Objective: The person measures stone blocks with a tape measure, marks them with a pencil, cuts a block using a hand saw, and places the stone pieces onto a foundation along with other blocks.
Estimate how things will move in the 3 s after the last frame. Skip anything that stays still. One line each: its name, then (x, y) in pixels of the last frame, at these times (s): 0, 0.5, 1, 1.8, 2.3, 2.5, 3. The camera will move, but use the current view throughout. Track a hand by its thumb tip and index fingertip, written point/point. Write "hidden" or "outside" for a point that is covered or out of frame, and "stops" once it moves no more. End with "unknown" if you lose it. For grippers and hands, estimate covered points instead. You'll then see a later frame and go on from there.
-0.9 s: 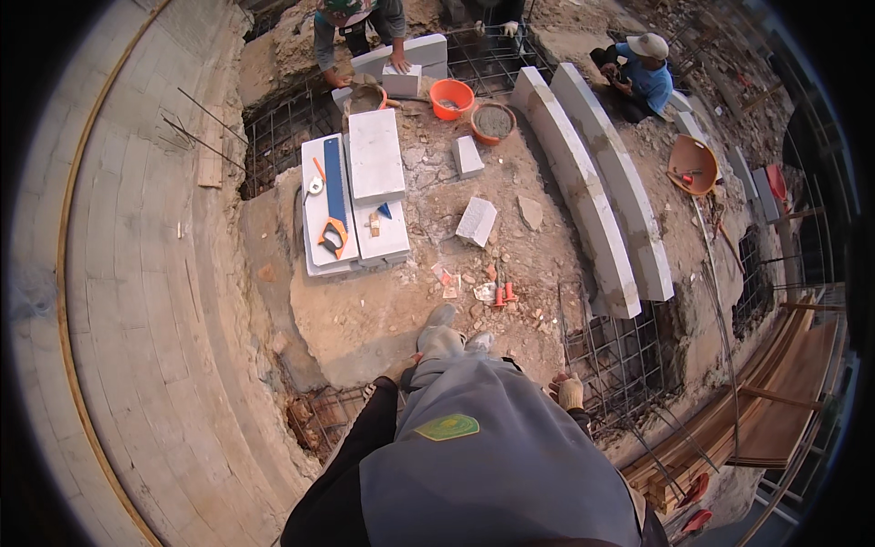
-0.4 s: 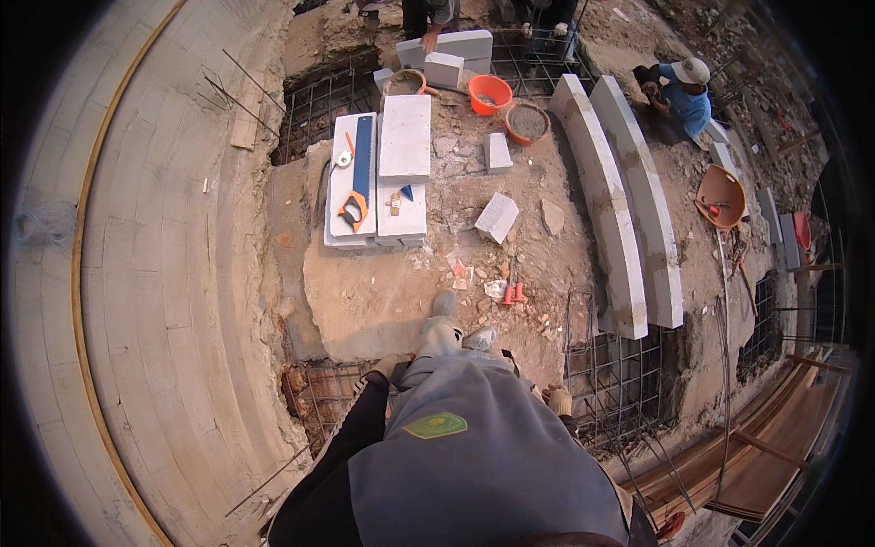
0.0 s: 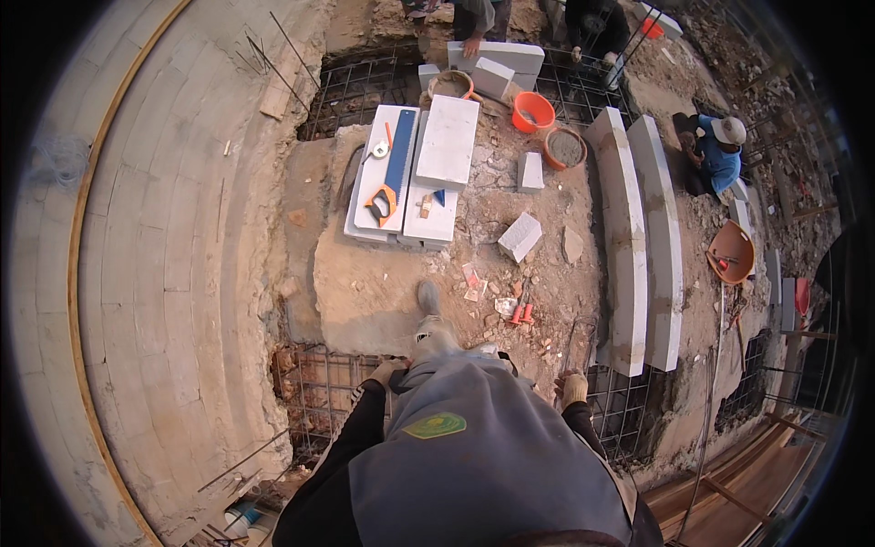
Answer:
left hand: (406, 361)/(410, 368) (390, 333)/(395, 333) (374, 329)/(376, 331) (394, 239)/(393, 244) (398, 238)/(398, 242) (395, 246)/(396, 249) (381, 252)/(387, 254)
right hand: (577, 367)/(565, 369) (533, 328)/(532, 329) (510, 329)/(510, 330) (539, 292)/(536, 292) (550, 258)/(546, 258) (549, 265)/(546, 262) (541, 255)/(538, 252)

